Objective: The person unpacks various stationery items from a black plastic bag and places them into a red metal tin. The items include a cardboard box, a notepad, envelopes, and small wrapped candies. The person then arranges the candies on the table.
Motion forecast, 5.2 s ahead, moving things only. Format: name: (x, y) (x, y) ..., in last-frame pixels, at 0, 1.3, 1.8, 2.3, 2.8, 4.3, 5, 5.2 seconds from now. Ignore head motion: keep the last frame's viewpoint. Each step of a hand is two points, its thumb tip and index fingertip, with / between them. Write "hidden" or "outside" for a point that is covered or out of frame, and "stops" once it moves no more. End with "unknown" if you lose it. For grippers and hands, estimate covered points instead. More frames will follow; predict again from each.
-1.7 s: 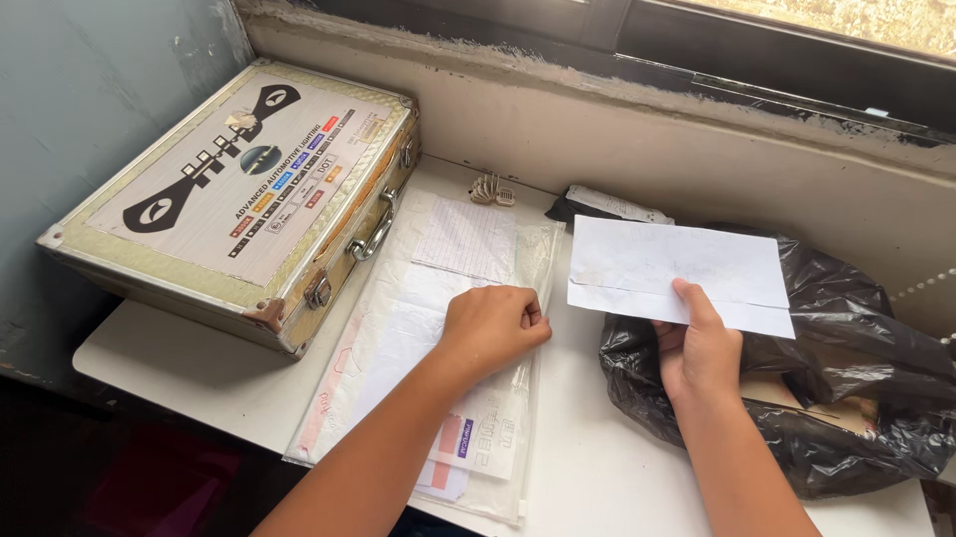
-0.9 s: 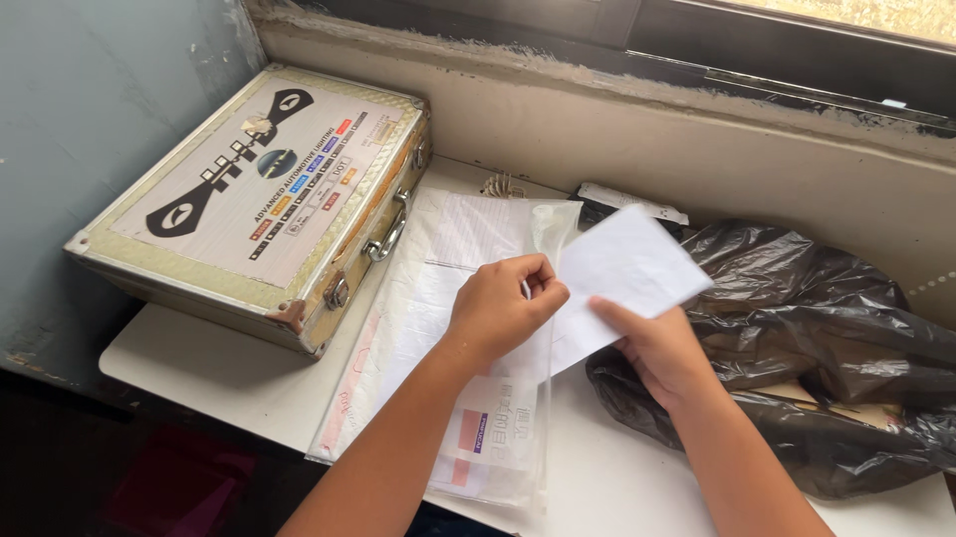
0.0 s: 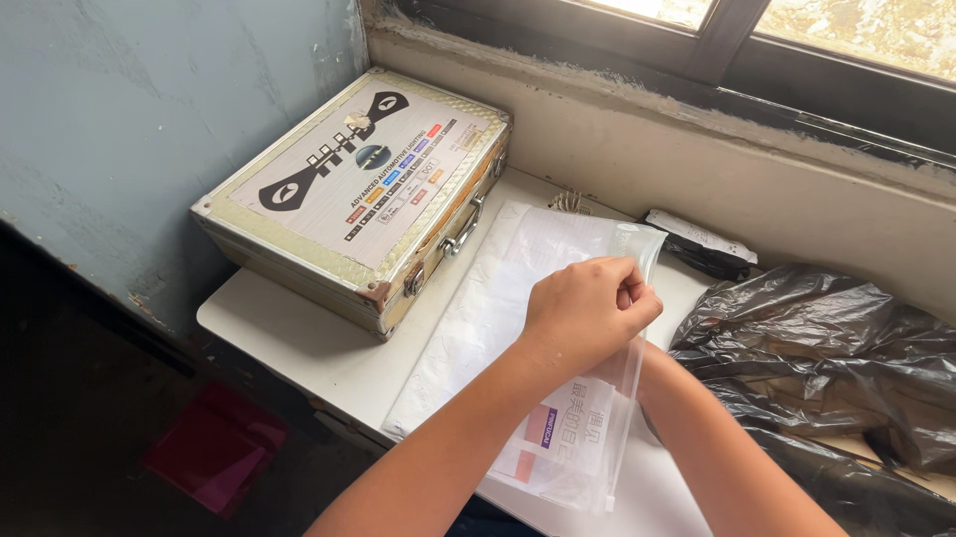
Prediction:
clear plastic zip pouch with papers: (523, 355) (506, 342) (506, 342) (506, 342) (506, 342) (525, 342) stops
black plastic bag: (822, 380) (879, 417) (923, 397) (943, 458) (863, 428) stops
left hand: (647, 299)/(628, 302) (790, 320)/(806, 302) (761, 288)/(807, 281) (791, 377)/(888, 378) (760, 345)/(772, 290) (555, 532)/(616, 409) (560, 529)/(599, 388) (563, 525)/(592, 399)
right hand: (542, 354)/(541, 343) (923, 401)/outside (938, 365)/outside outside (856, 508)/(834, 443) (601, 532)/(582, 508) (623, 505)/(589, 474) (640, 430)/(610, 410)

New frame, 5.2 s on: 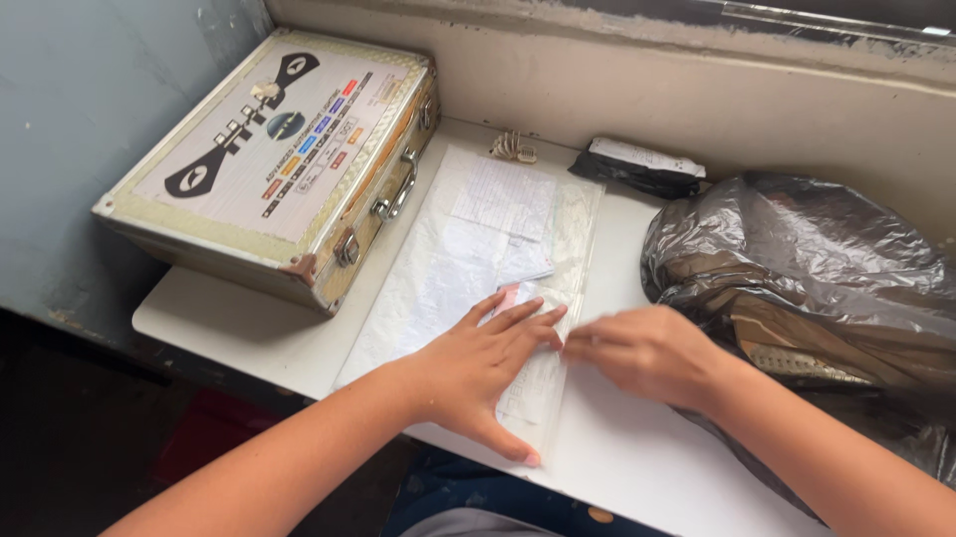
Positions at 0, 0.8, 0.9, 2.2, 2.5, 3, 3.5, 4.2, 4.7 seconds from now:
left hand: (530, 465)/(550, 339) (569, 359)/(557, 253) (569, 359)/(558, 254) (477, 251)/(462, 197) (479, 250)/(463, 195) (498, 231)/(481, 175) (519, 263)/(518, 199) (558, 468)/(576, 367) (535, 367)/(542, 360)
right hand: (602, 362)/(568, 348) (607, 263)/(582, 254) (610, 248)/(586, 240) (467, 225)/(502, 173) (486, 197)/(525, 147) (500, 225)/(503, 187) (528, 211)/(557, 174) (535, 211)/(560, 172) (624, 205)/(592, 183)

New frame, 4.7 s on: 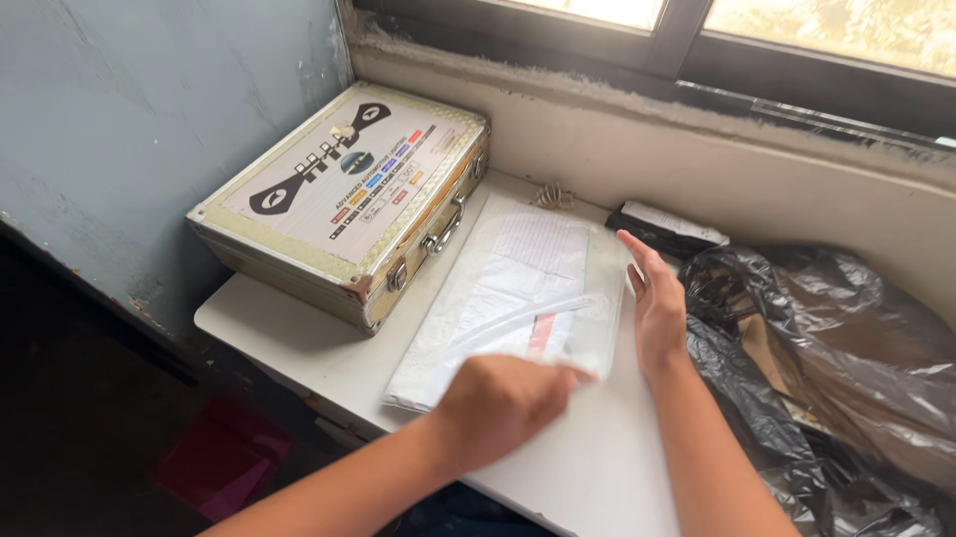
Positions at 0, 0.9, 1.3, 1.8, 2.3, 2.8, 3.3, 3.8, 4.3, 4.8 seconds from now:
clear plastic zip pouch with papers: (520, 310) (581, 215) (426, 208) (368, 180) (367, 195) stops
left hand: (571, 389)/(577, 385) (289, 135)/(349, 125) (311, 168)/(297, 113) (283, 159)/(282, 85) (342, 211)/(285, 143) (355, 203)/(286, 137) (356, 203)/(285, 137) (356, 203)/(288, 140) (417, 173)/(427, 156) outside
right hand: (655, 254)/(625, 233) (596, 143)/(604, 182) (485, 158)/(479, 169) (402, 176)/(418, 189) (311, 179)/(306, 145) (339, 137)/(344, 91) (358, 121)/(366, 77) (417, 183)/(417, 148) (580, 195)/(612, 147) outside

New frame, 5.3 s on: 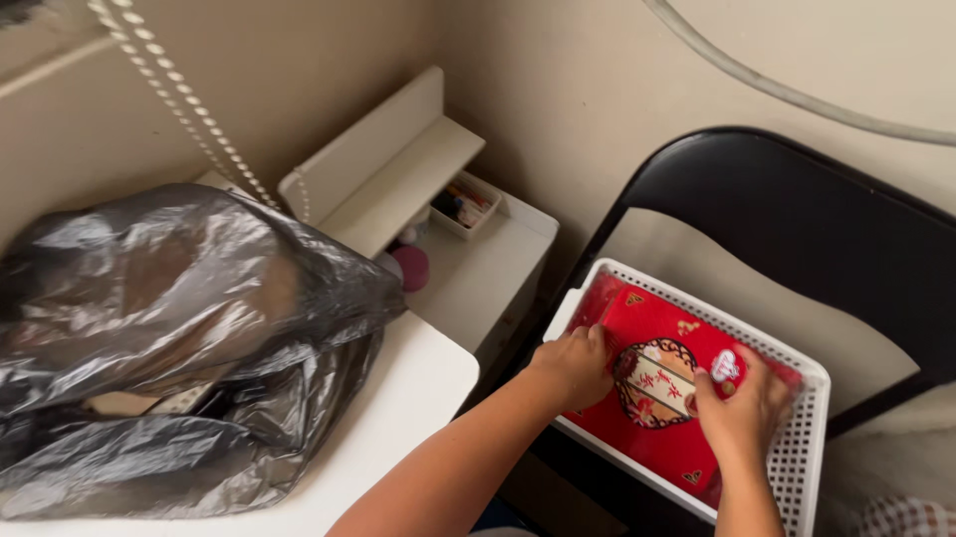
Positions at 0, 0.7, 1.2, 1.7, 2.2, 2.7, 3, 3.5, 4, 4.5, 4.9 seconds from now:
red square tin base with gold interior: (668, 394) (735, 376) (476, 252) (126, 431) (88, 524) (98, 502) (78, 512) (83, 512) (109, 503) outside outside
red decorated tin lid: (669, 382) (748, 360) (446, 256) (60, 450) (35, 516) (34, 522) (40, 510) (78, 491) (86, 481) (79, 430) (78, 306)
left hand: (609, 376)/(592, 337) (669, 361)/(644, 305) (354, 285)/(314, 224) outside outside outside outside outside outside outside outside
right hand: (696, 378)/(742, 354) (810, 360)/(861, 371) (553, 219)/(572, 194) (163, 346)/(210, 270) (27, 439)/(92, 364) outside outside outside outside outside outside

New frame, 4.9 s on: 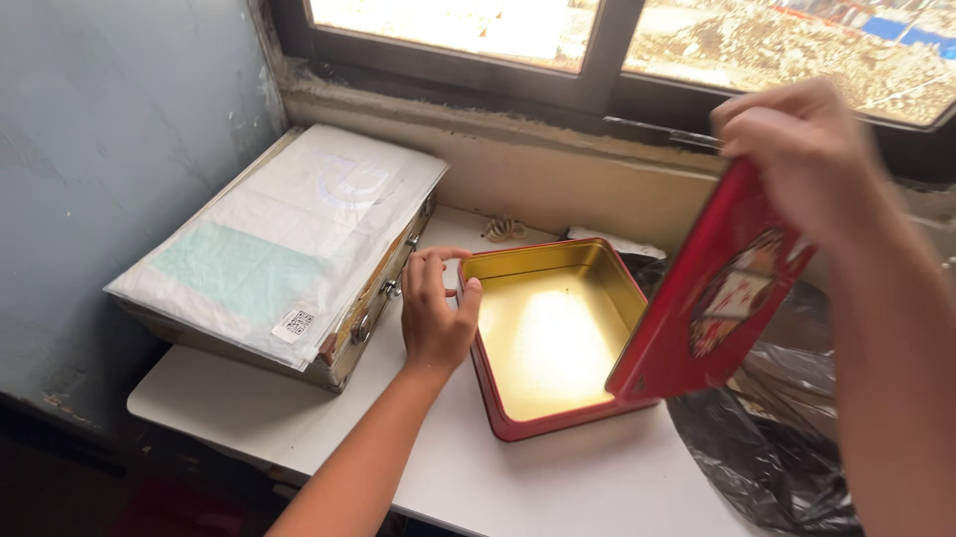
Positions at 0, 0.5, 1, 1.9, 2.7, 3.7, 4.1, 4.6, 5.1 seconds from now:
black plastic bag: (769, 410) (769, 410) (769, 410) (769, 410) (800, 403) (809, 388) stops
red square tin base with gold interior: (556, 336) (576, 335) stops
red decorated tin lid: (724, 291) (711, 209) (468, 183) (278, 220) stops
brown envelope with faint pink marks: hidden hidden hidden hidden (759, 369) (766, 367) (850, 364) (730, 331) (588, 337)
left hand: (474, 285)/(467, 263) (585, 231)/(615, 249) (384, 202)/(386, 161) (372, 230)/(383, 196) (750, 482)/(753, 455) (720, 326)/(731, 276) (757, 302)/(730, 278) (655, 325)/(650, 291) (528, 321)/(521, 262)
right hand: (742, 130)/(722, 140) (921, 129)/outside (579, 218)/(590, 207) (398, 307)/(395, 268) (832, 402)/(822, 353) (768, 386)/(805, 373) (909, 379)/(897, 353) (775, 324)/(767, 306) (610, 310)/(602, 294)

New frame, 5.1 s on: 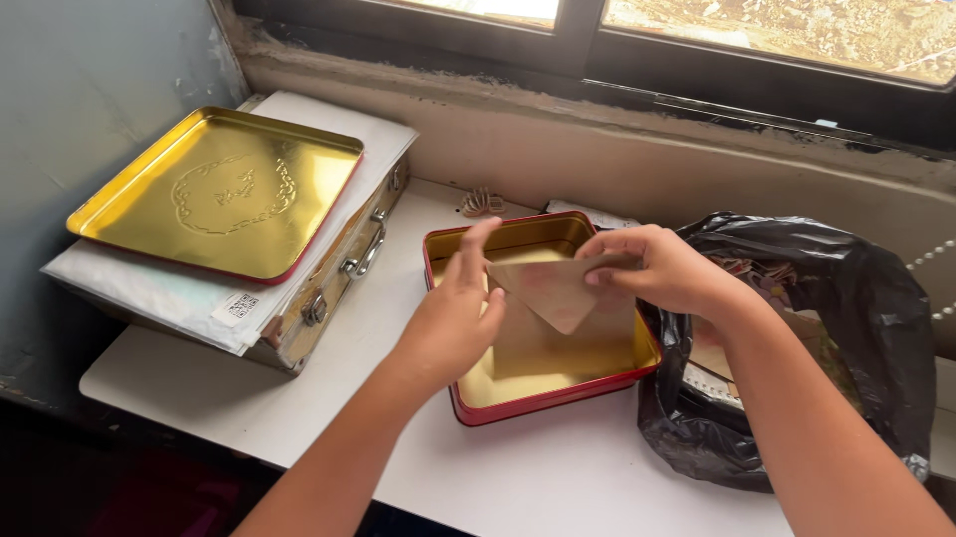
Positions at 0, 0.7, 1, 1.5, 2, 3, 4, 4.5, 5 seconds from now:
brown envelope with faint pink marks: (560, 310) (603, 330) (603, 330) (603, 330) (603, 330) hidden hidden hidden hidden
brown envelope with bright pink marks: (724, 351) (724, 351) (772, 338) (781, 344) (792, 299) (554, 346) (585, 338) stops
left hand: (499, 294)/(492, 231) (592, 309)/(595, 268) (731, 341)/(730, 323) (708, 331)/(693, 297) (727, 284)/(717, 241) (507, 328)/(492, 308) (640, 293)/(643, 276) (703, 356)/(704, 344) (714, 358)/(705, 347)
right hand: (589, 282)/(581, 264) (721, 308)/(721, 292) (793, 339)/(840, 350) (803, 347)/(838, 336) (841, 324)/(846, 299) (559, 316)/(560, 262) (694, 270)/(691, 258) (741, 354)/(778, 336) (742, 362)/(777, 339)

